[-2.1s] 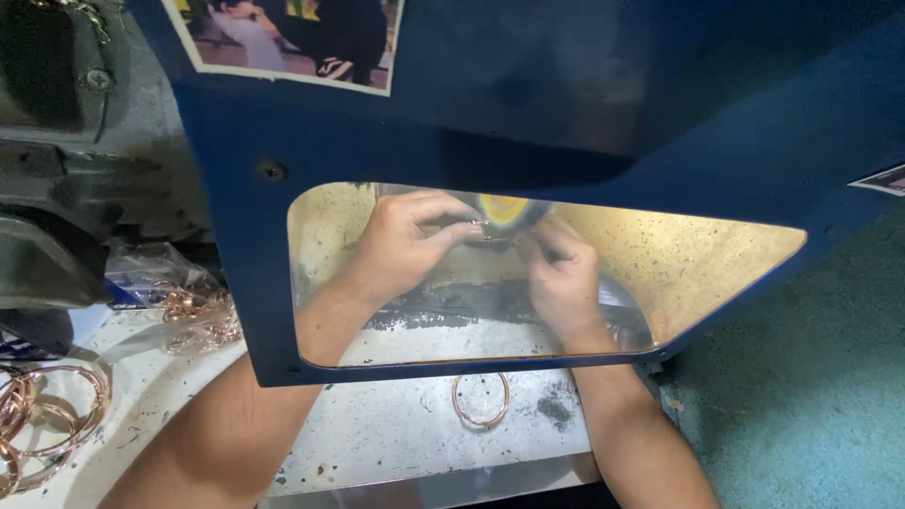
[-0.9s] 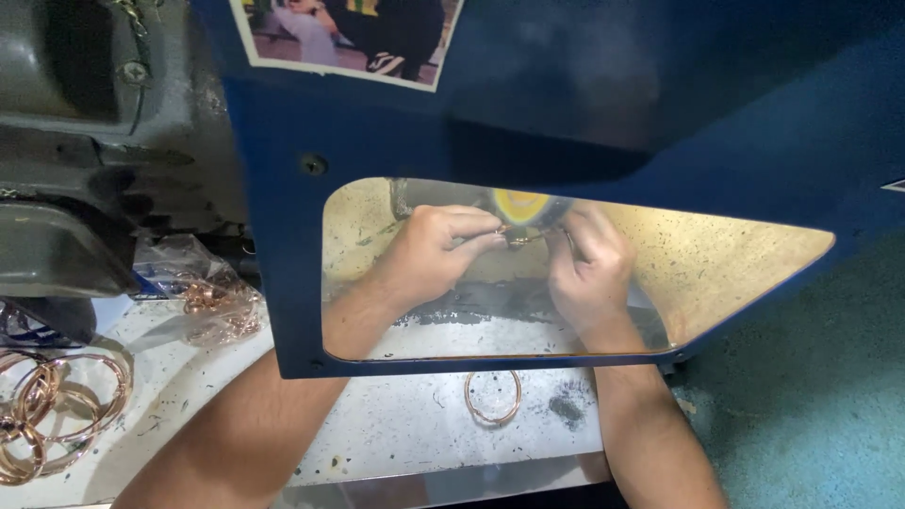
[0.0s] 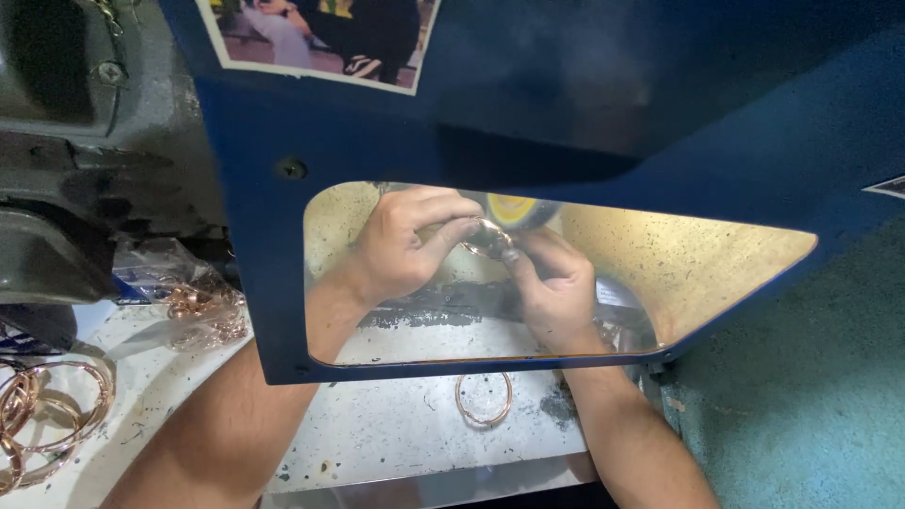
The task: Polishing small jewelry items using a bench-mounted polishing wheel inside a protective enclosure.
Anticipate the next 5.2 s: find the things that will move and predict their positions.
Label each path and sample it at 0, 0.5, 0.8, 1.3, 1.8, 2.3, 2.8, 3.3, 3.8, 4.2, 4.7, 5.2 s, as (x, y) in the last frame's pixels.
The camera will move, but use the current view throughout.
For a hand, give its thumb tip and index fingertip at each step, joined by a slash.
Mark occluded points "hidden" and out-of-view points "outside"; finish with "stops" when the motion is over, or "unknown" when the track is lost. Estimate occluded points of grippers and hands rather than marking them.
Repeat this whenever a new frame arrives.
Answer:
rose-gold bangle: (488, 239) (495, 241) (498, 245) (490, 238) (487, 234) (509, 244) (498, 240) (494, 237) (500, 236) (486, 226) (479, 231) (508, 241)
left hand: (476, 214)/(497, 216) (477, 222)/(497, 222) (484, 240)/(493, 226) (481, 227)/(486, 217) (481, 209)/(484, 205) (487, 234)/(496, 219) (488, 229)/(492, 220) (487, 227)/(494, 218) (482, 233)/(498, 225) (477, 213)/(491, 205) (475, 204)/(486, 195) (489, 229)/(504, 215)
right hand: (504, 244)/(494, 237) (510, 244)/(503, 241) (513, 255)/(511, 247) (507, 243)/(497, 229) (498, 237)/(486, 231) (517, 248)/(517, 240) (514, 240)/(505, 228) (511, 238)/(499, 231) (513, 248)/(505, 232) (506, 235)/(497, 217) (494, 235)/(481, 230) (536, 228)/(519, 220)

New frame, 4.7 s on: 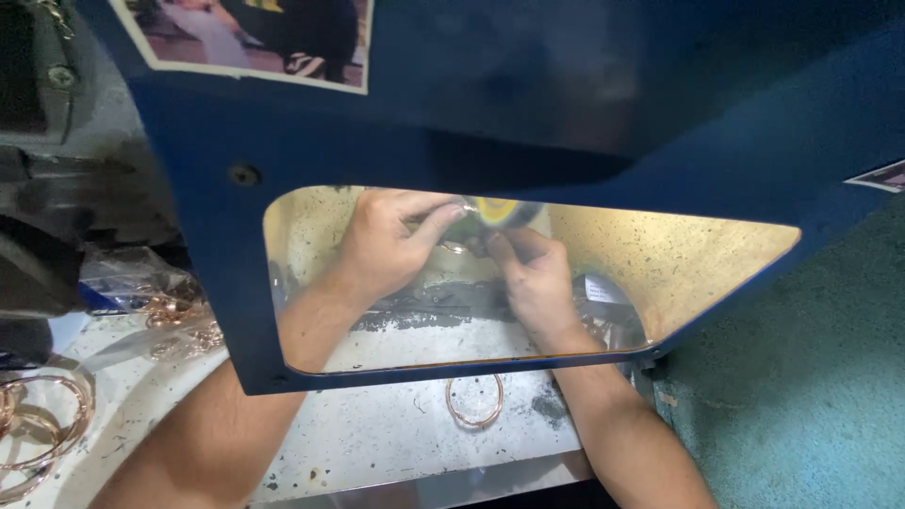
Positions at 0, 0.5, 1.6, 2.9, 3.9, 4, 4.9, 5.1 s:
rose-gold bangle: (467, 230) (497, 241) (471, 236) stops
left hand: (461, 204)/(473, 195) (477, 229)/(491, 214) (462, 214)/(481, 208) (462, 212)/(470, 206) (472, 229)/(479, 224) (471, 218)/(474, 213) (476, 216)/(478, 205) (466, 211)/(469, 201)
right hand: (483, 235)/(470, 230) (524, 227)/(507, 219) (486, 236)/(476, 234) (484, 230)/(466, 237) (490, 246)/(481, 232) (487, 238)/(473, 234) stops

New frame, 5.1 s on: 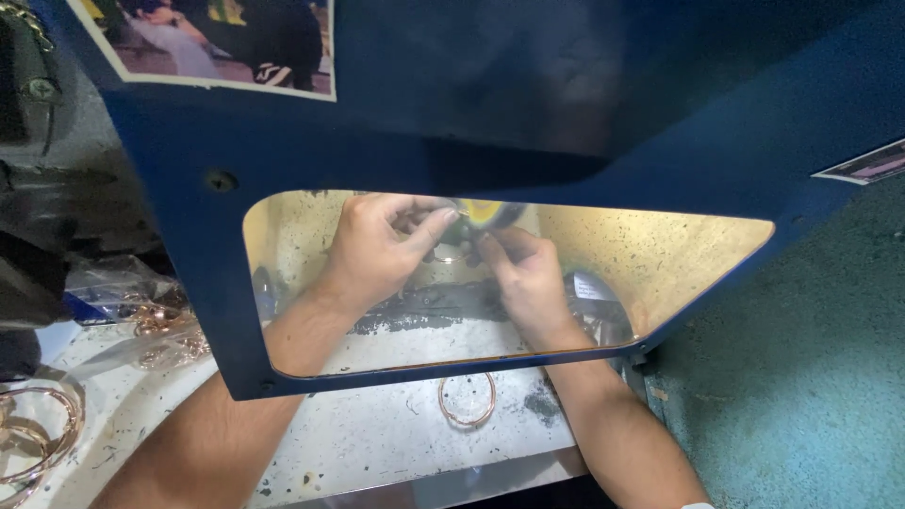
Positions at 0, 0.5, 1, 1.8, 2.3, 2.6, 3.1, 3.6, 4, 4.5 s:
rose-gold bangle: (457, 238) (470, 246) (473, 248) (462, 233) (470, 229) (467, 242) (449, 234) (462, 251) (457, 249) (450, 235)
left hand: (451, 214)/(454, 204) (459, 247)/(470, 238) (461, 259)/(469, 248) (463, 265)/(470, 255) (446, 240)/(444, 218) (458, 244)/(464, 230) (455, 209)/(456, 197) (462, 258)/(472, 247) (461, 256)/(462, 252) (456, 256)/(461, 232)
right hand: (472, 235)/(458, 235) (490, 252)/(485, 245) (482, 248)/(496, 250) (461, 258)/(473, 244) (481, 243)/(480, 235) (480, 249)/(477, 235) (464, 231)/(453, 230) (471, 254)/(470, 248) (467, 250)/(471, 241) (466, 237)/(464, 231)

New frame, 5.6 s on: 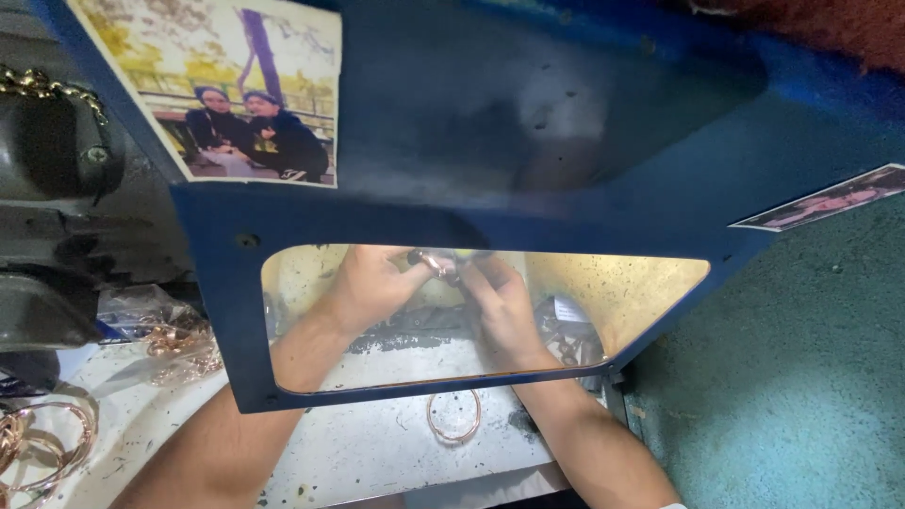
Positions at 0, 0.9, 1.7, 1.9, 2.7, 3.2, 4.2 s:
rose-gold bangle: (440, 264) (442, 396) (436, 397) (382, 431) hidden hidden hidden
rose-gold bangle: (454, 414) (454, 414) (454, 414) (454, 414) (454, 414) (459, 414) (411, 408)
left hand: (448, 260)/(453, 253) (430, 391)/(432, 383) (422, 397)/(423, 387) (404, 450)/(401, 450) (181, 502)/(163, 508) (432, 440)/(445, 427) (433, 408)/(425, 392)
right hand: (450, 257)/(439, 261) (449, 408)/(436, 403) (451, 405)/(438, 399) (458, 334)/(449, 326) (454, 304)/(449, 298) (449, 295)/(450, 287) (426, 421)/(432, 416)

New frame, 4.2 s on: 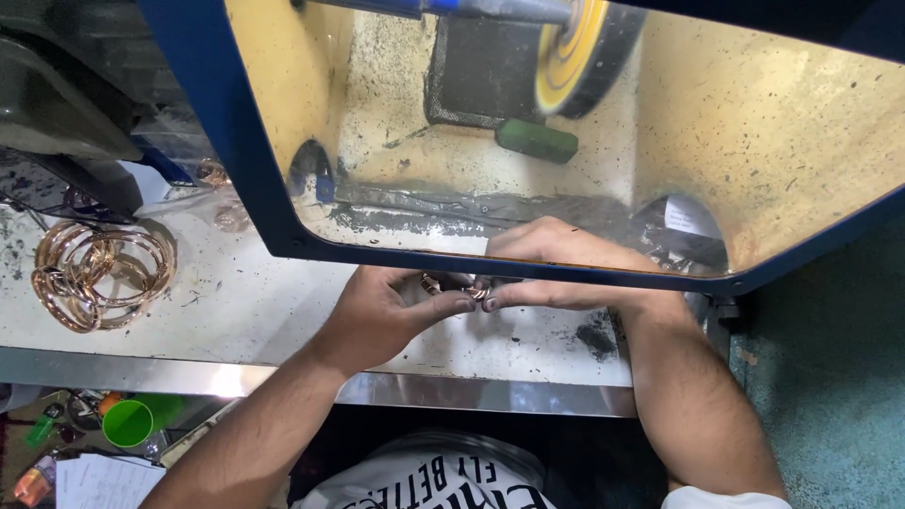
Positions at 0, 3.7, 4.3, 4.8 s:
rose-gold bangle: (460, 290) hidden hidden (417, 347)
green polishing compound bar: (536, 140) (564, 152) (553, 133) (607, 137)
left hand: (483, 294)/(478, 278) (230, 472)/(203, 457) unknown
right hand: (474, 306)/(482, 303) (534, 164)/(553, 130) (544, 129)/(529, 126) (590, 136)/(616, 102)

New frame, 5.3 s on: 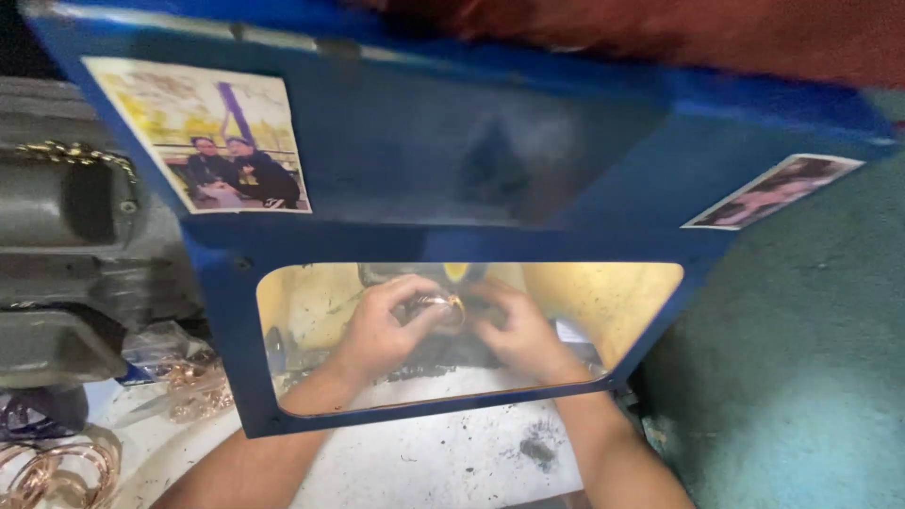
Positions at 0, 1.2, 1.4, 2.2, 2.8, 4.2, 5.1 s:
left hand: (453, 308)/(449, 298) (440, 305)/(442, 290) (441, 301)/(445, 287) (435, 295)/(435, 280) (445, 304)/(447, 286) (430, 295)/(442, 283) (427, 283)/(435, 274)
right hand: (460, 321)/(454, 292) (465, 301)/(457, 297) (464, 299)/(455, 297) (442, 311)/(444, 304) (458, 303)/(467, 287) (466, 295)/(457, 291) (439, 286)/(428, 287)

